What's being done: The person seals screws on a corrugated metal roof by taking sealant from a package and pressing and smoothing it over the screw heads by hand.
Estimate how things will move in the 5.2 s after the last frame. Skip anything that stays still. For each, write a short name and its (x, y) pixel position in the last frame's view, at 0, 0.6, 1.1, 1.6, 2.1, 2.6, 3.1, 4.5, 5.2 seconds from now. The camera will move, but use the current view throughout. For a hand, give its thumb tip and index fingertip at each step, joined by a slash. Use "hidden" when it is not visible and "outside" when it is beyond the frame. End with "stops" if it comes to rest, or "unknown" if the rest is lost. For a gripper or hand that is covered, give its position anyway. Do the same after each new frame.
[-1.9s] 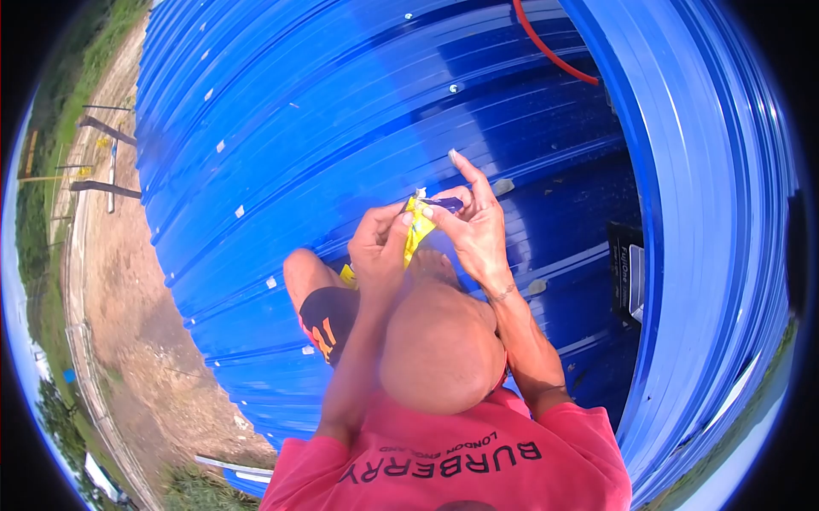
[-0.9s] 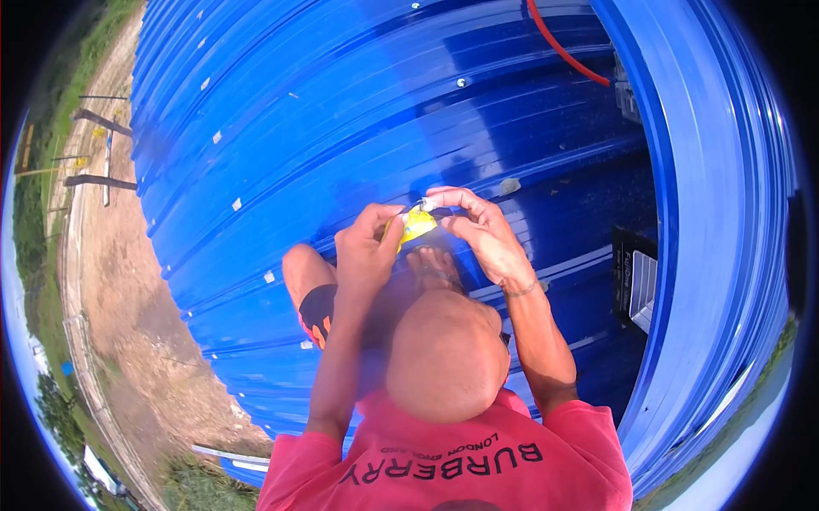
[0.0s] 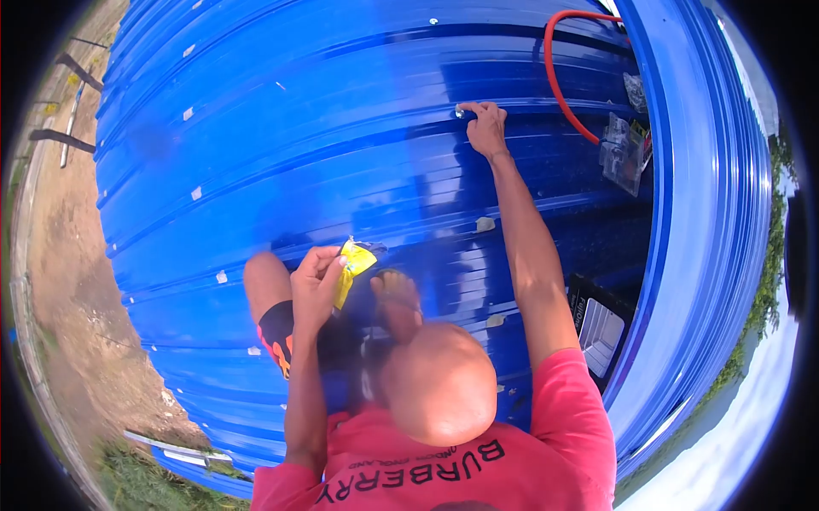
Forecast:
opened crumpled yellow sealant pouch: (353, 264) (346, 268) (338, 269) (340, 266) (332, 269) stops
left hand: (341, 259)/(339, 253) (333, 264)/(334, 257) (328, 265)/(328, 259) (328, 261)/(329, 256) (321, 264)/(323, 258) (326, 263)/(328, 257) (325, 262)/(325, 257) (318, 264)/(318, 256) (319, 268)/(318, 258)
right hand: (475, 122)/(461, 107) (461, 140)/(465, 123) (480, 133)/(468, 112) (465, 130)/(454, 109) (464, 120)/(456, 102) (457, 154)/(465, 118) (463, 136)/(458, 105) (478, 138)/(465, 109) (444, 155)/(459, 121)

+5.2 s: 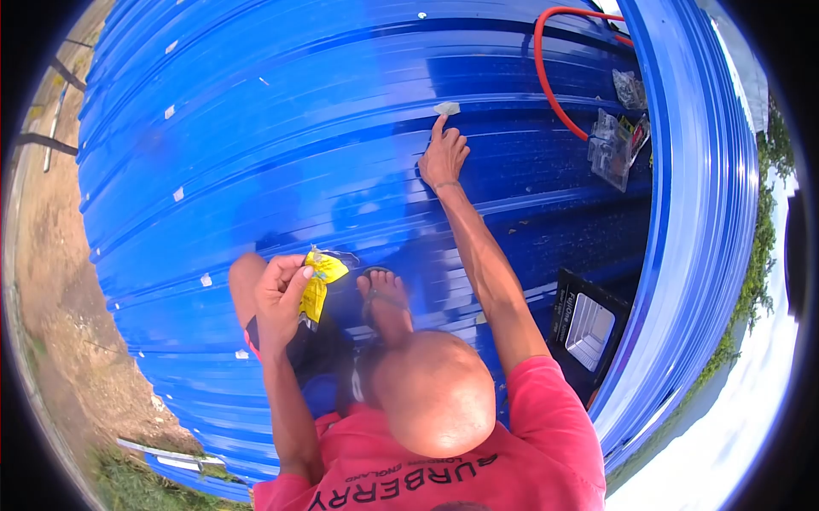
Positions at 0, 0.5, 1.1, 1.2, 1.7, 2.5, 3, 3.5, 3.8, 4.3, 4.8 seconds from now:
opened crumpled yellow sealant pouch: (320, 275) (318, 275) (261, 301) (229, 310) (129, 422) (199, 442) hidden hidden hidden hidden outside
flat yellow sealant pouch: hidden hidden (296, 287) (296, 287) (296, 287) (347, 251) outside outside outside hidden outside
left hand: (307, 270)/(305, 261) (305, 270)/(305, 261) (234, 289)/(248, 273) (203, 302)/(212, 279) (126, 426)/(118, 407) (206, 447)/(205, 435) unknown
right hand: (431, 151)/(447, 116) (454, 143)/(464, 108) (455, 186)/(492, 152) (381, 227)/(396, 181) (303, 292)/(266, 292) (353, 292)/(232, 184) outside outside outside unknown

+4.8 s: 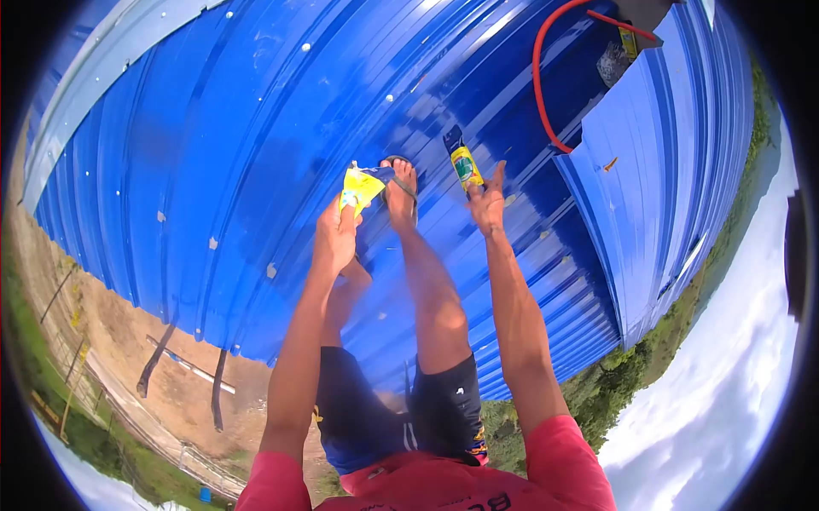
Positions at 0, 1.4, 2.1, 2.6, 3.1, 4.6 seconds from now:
opened crumpled yellow sealant pouch: (360, 190) (419, 149) (422, 163) (416, 166) (418, 166) (290, 131)
flat yellow sealant pouch: (463, 164) (490, 103) stops
left hand: (349, 199)/(359, 197) (416, 144)/(418, 141) (418, 152)/(418, 147) (413, 155)/(413, 149) (414, 153)/(414, 151) (284, 118)/(284, 111)
right hand: (468, 182)/(504, 165) (433, 147)/(464, 122) (433, 156)/(461, 130) (433, 163)/(431, 143) (432, 159)/(426, 149) (462, 174)/(468, 154)

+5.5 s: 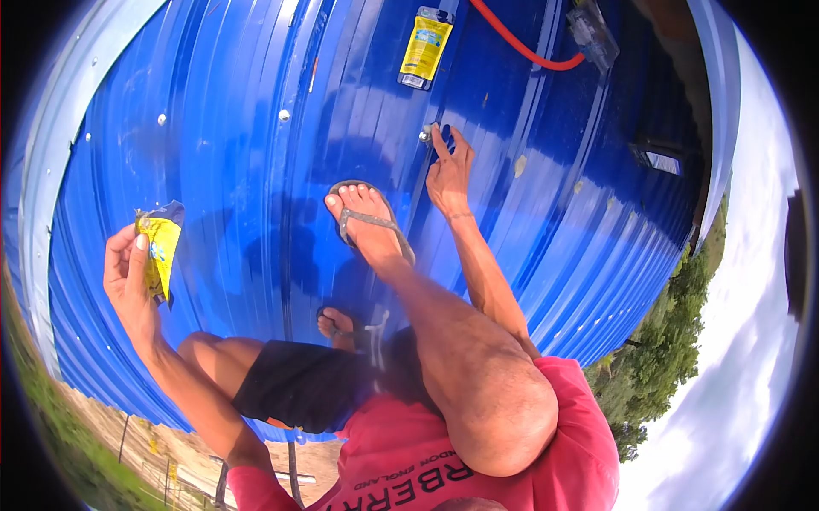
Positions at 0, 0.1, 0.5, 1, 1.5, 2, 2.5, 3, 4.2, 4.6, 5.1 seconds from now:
opened crumpled yellow sealant pouch: (160, 248) (158, 251) (158, 259) (157, 263) (158, 269) (161, 266) (163, 266) (163, 267) (157, 274) stops
left hand: (138, 238)/(137, 227) (136, 242)/(136, 231) (134, 251)/(134, 239) (131, 257)/(131, 244) (132, 263)/(132, 251) (136, 261)/(136, 249) (138, 260)/(138, 247) (136, 261)/(135, 248) (132, 269)/(130, 258) stops
right hand: (441, 164)/(436, 127) (439, 164)/(433, 127) (442, 169)/(424, 135) (446, 160)/(427, 128) (422, 182)/(431, 140) (425, 175)/(431, 135) (435, 170)/(422, 138) (434, 169)/(420, 138) (444, 172)/(429, 136) (442, 174)/(426, 141) (439, 174)/(433, 134)

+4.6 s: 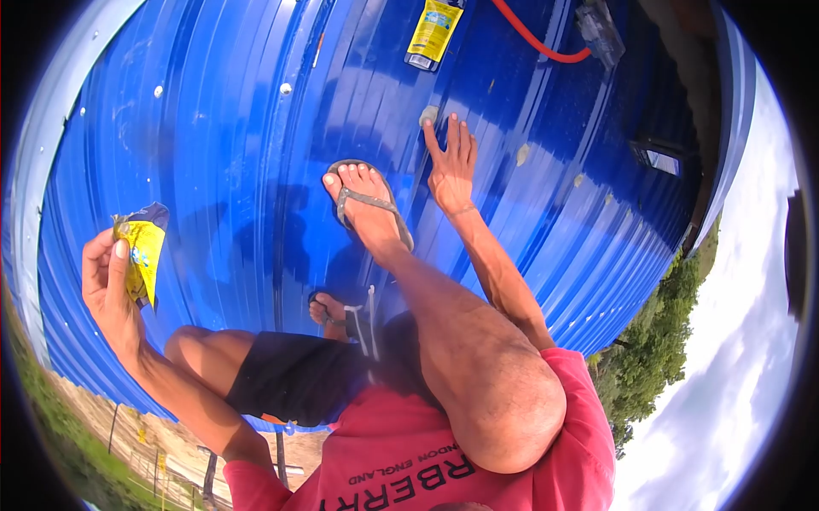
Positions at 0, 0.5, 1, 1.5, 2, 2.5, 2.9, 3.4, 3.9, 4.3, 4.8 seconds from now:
opened crumpled yellow sealant pouch: (143, 250) (140, 253) (145, 250) (147, 251) (137, 260) (272, 219) (253, 224) (258, 226) (290, 188) (273, 195) (298, 178)
left hand: (116, 244)/(116, 231) (114, 248)/(115, 236) (116, 243)/(115, 231) (119, 246)/(118, 233) (111, 234)/(118, 215) (279, 226)/(274, 203) (264, 223)/(257, 201) (266, 222)/(263, 202) (291, 199)/(300, 194) (277, 200)/(290, 193) (293, 189)/(305, 190)
right hand: (445, 157)/(431, 122) (442, 156)/(439, 115) (425, 169)/(432, 126) (432, 158)/(427, 120) (447, 157)/(450, 113) (458, 152)/(493, 110) (437, 168)/(431, 126) (460, 175)/(465, 134) (428, 160)/(454, 115) (435, 169)/(453, 133) (319, 186)/(351, 100)

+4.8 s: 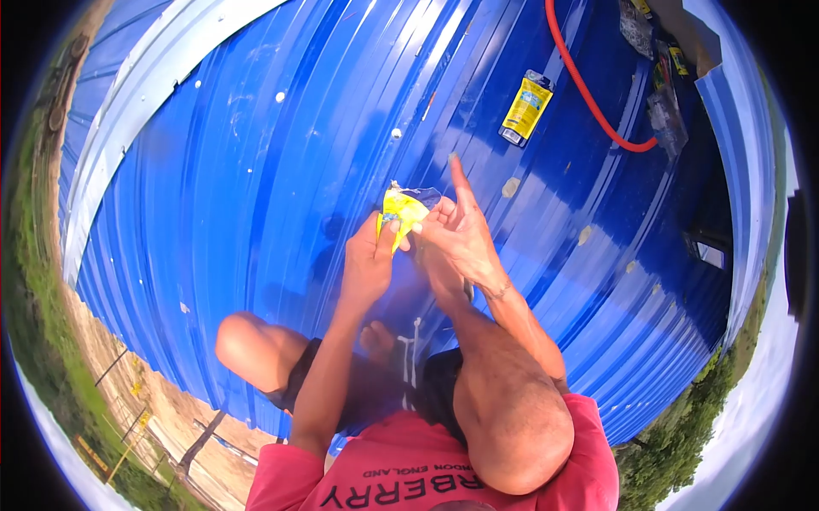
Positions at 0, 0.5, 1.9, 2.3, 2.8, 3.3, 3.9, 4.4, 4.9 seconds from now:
opened crumpled yellow sealant pouch: (402, 213) (412, 219) (412, 233) (414, 233) (405, 240) (405, 238) (268, 231) (246, 262) (240, 269)
left hand: (397, 221)/(404, 225) (396, 220)/(408, 225) (399, 222)/(400, 210) (403, 220)/(403, 212) (397, 228)/(400, 220) (391, 224)/(391, 221) (253, 222)/(254, 218) (231, 257)/(233, 246) (224, 267)/(224, 255)
right hand: (419, 225)/(456, 161) (426, 223)/(442, 163) (426, 215)/(448, 163) (426, 214)/(441, 166) (425, 229)/(414, 206) (438, 230)/(417, 219) (465, 148)/(438, 118) (411, 136)/(394, 126) (419, 152)/(397, 127)

